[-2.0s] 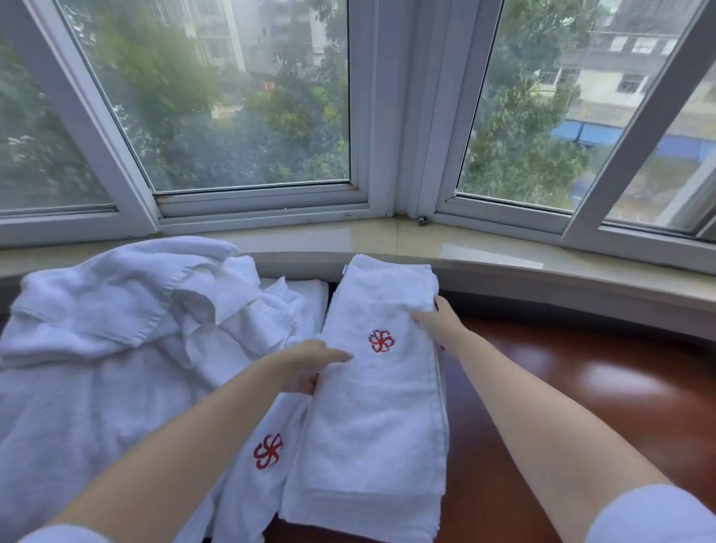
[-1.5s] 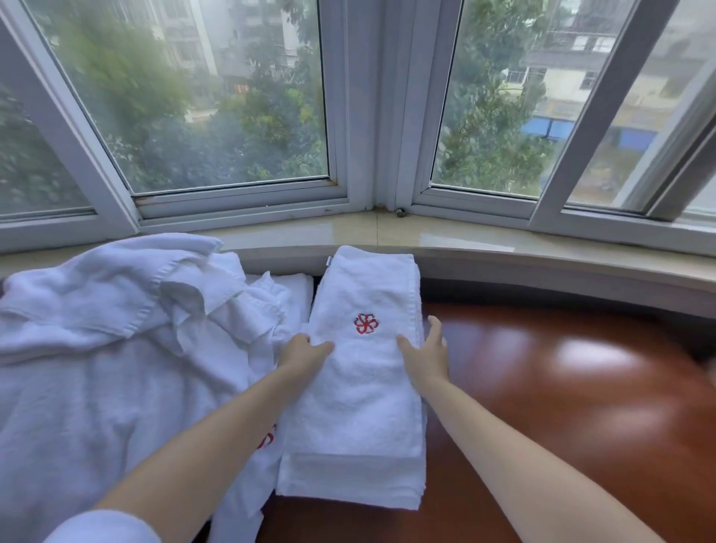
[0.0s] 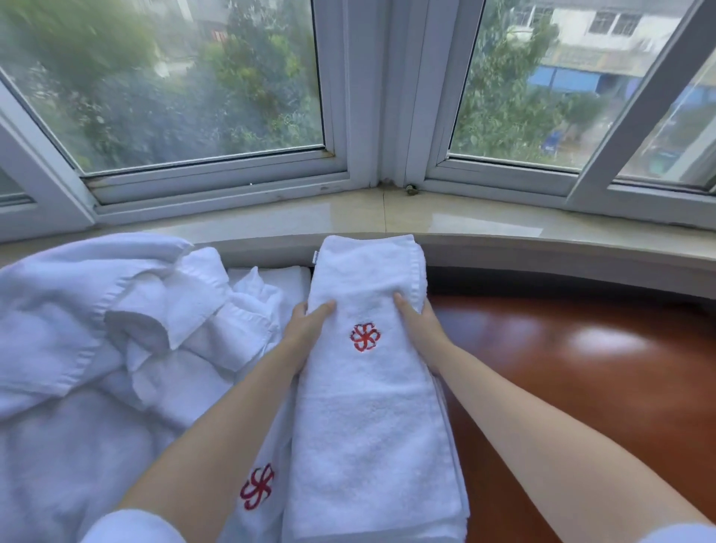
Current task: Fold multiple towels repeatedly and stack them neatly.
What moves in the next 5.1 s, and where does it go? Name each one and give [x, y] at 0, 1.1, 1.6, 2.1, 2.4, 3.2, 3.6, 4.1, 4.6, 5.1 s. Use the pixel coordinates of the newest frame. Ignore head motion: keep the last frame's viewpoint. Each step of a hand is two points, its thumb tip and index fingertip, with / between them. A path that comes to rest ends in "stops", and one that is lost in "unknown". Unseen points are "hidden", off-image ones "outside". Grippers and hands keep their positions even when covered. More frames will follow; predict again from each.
white towel with red flower logo: [369, 369] [352, 380] [365, 380] [371, 387] stops
white towel with red flower logo: [95, 308] [95, 308] [95, 308] [95, 308] [95, 308] [24, 330] [21, 394] [134, 414] [178, 494] outside
left hand: [332, 300]/[322, 306] [307, 391]/[309, 351] [321, 399]/[319, 361] [251, 467]/[272, 420] [145, 492]/[158, 452] [39, 385]/[34, 426] outside [19, 513]/[45, 473] outside outside
right hand: [390, 292]/[394, 287] [376, 393]/[397, 341] [395, 416]/[421, 376] [374, 480]/[400, 429] [280, 528]/[310, 449] [154, 457]/[188, 373] [63, 496]/[75, 475] [70, 534]/outside unknown

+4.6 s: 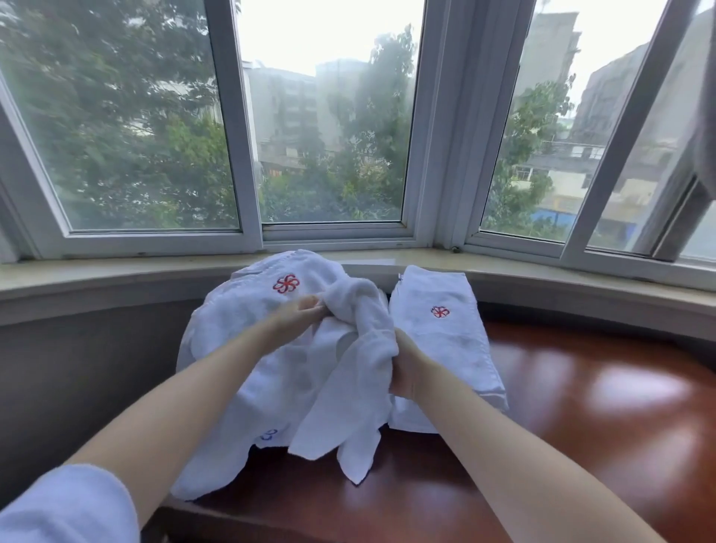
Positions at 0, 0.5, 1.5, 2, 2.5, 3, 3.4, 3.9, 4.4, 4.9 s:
white towel with red flower logo: [349, 353] [366, 385] [562, 414] [557, 419] [598, 456] [609, 462] [590, 434] [571, 443] [563, 442] [554, 441]
left hand: [336, 302]/[339, 310] [367, 325]/[373, 368] [554, 407]/[530, 402] [528, 457]/[513, 465] [522, 481]/[512, 439] [564, 504]/[571, 506] [537, 422]/[535, 417] [551, 419]/[543, 408] [512, 403]/[504, 405] [519, 359]/[495, 360]

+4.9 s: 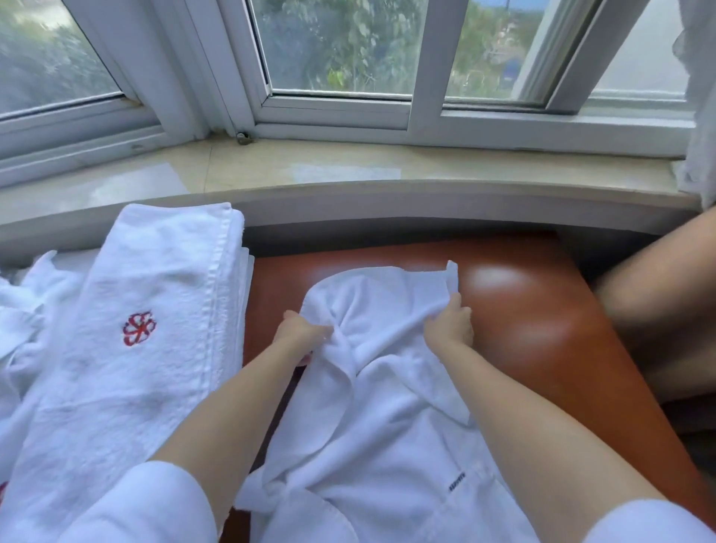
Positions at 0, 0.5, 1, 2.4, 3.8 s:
white towel with red flower logo: [380, 409] [380, 376] [383, 403] outside [408, 524]
left hand: [329, 328]/[304, 328] [269, 257]/[261, 239] [345, 413]/[334, 403] outside outside
right hand: [439, 318]/[452, 298] [453, 277]/[461, 264] [428, 379]/[433, 363] outside outside/[508, 531]

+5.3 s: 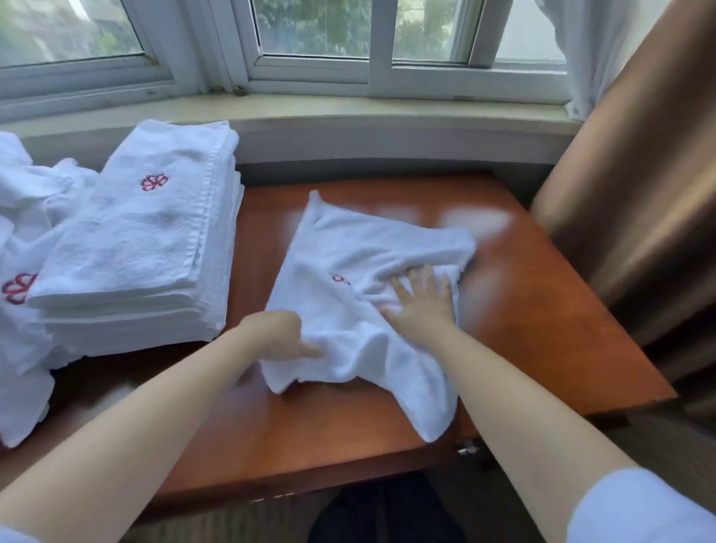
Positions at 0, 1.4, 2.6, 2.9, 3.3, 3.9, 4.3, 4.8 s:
white towel with red flower logo: [369, 300] [396, 263] [358, 334] [353, 326] [352, 327] [354, 326] [352, 330] [350, 340]
left hand: [322, 349]/[289, 352] [339, 326]/[370, 301] [269, 428]/[250, 410] [222, 416]/[229, 408] [300, 410]/[273, 376] [279, 392]/[276, 412] [265, 394]/[273, 397] [238, 417]/[241, 438]
right hand: [380, 300]/[399, 268] [403, 336]/[402, 305] [352, 315]/[367, 361] [297, 434]/[293, 425] [415, 415]/[432, 374] [491, 391]/[493, 375] [511, 407]/[517, 381] [502, 423]/[490, 392]

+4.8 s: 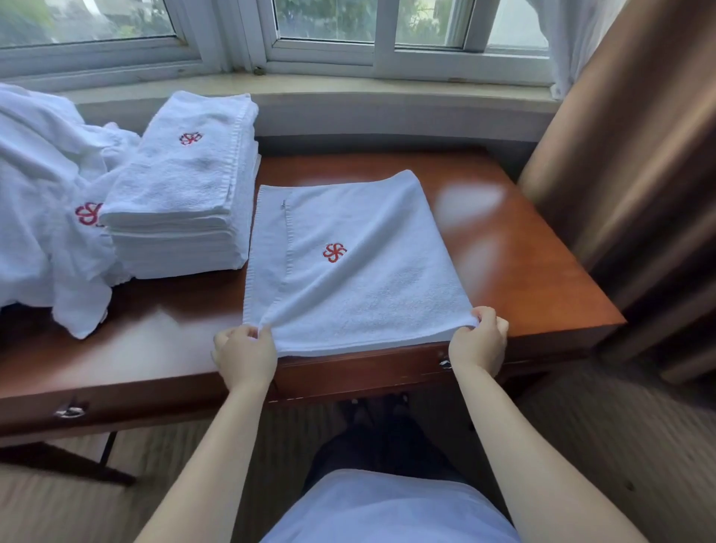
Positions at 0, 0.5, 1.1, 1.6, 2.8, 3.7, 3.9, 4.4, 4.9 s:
white towel with red flower logo: [352, 266] [356, 268] [356, 276] [353, 279] [363, 274] [382, 232] [381, 239] [381, 240] [383, 246]
left hand: [261, 324]/[263, 339] [269, 328]/[269, 348] [253, 336]/[255, 343] [244, 351]/[257, 355] [308, 344]/[295, 320] [368, 314]/[343, 291] [366, 322]/[355, 316] [370, 317]/[354, 321] [368, 342]/[351, 341]
right hand: [476, 338]/[468, 315] [481, 339]/[481, 316] [489, 341]/[489, 320] [489, 342]/[490, 316] [371, 315]/[384, 289] [406, 282]/[397, 273] [438, 293]/[435, 277] [456, 277]/[455, 269] [459, 288]/[455, 290]

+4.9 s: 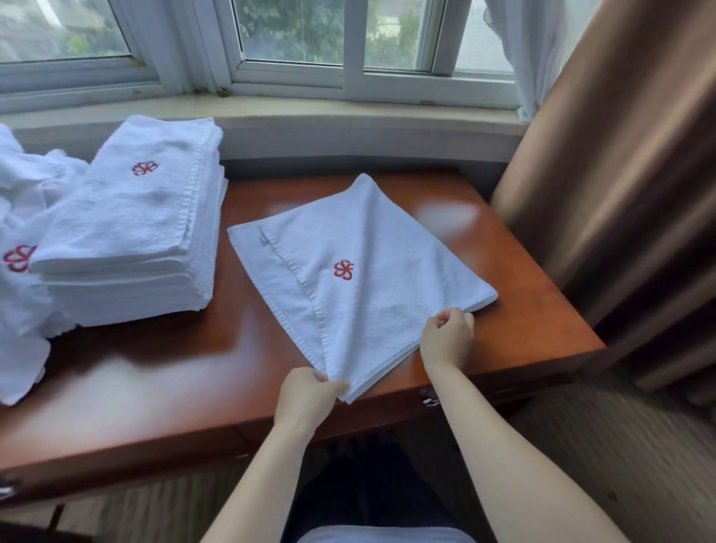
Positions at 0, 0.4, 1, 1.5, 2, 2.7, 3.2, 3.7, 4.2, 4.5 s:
white towel with red flower logo: [358, 280] [358, 283] [366, 278] [368, 274] [353, 278] [353, 283] [370, 264] [354, 227] [348, 227] [365, 259]
left hand: [345, 387]/[326, 389] [350, 399]/[331, 398] [283, 294]/[296, 289] [273, 231]/[276, 222] [238, 233]/[221, 219] [245, 261]/[213, 235] [266, 279]/[253, 262] [271, 272]/[260, 265] [258, 281]/[231, 269] [264, 317]/[260, 316]
right hand: [439, 320]/[435, 322] [433, 336]/[430, 323] [303, 363]/[326, 334] [342, 358]/[326, 327] [333, 369]/[328, 363] [335, 397]/[313, 375] [410, 340]/[402, 328] [377, 258]/[378, 243] [442, 269]/[434, 255] [473, 303]/[463, 300]

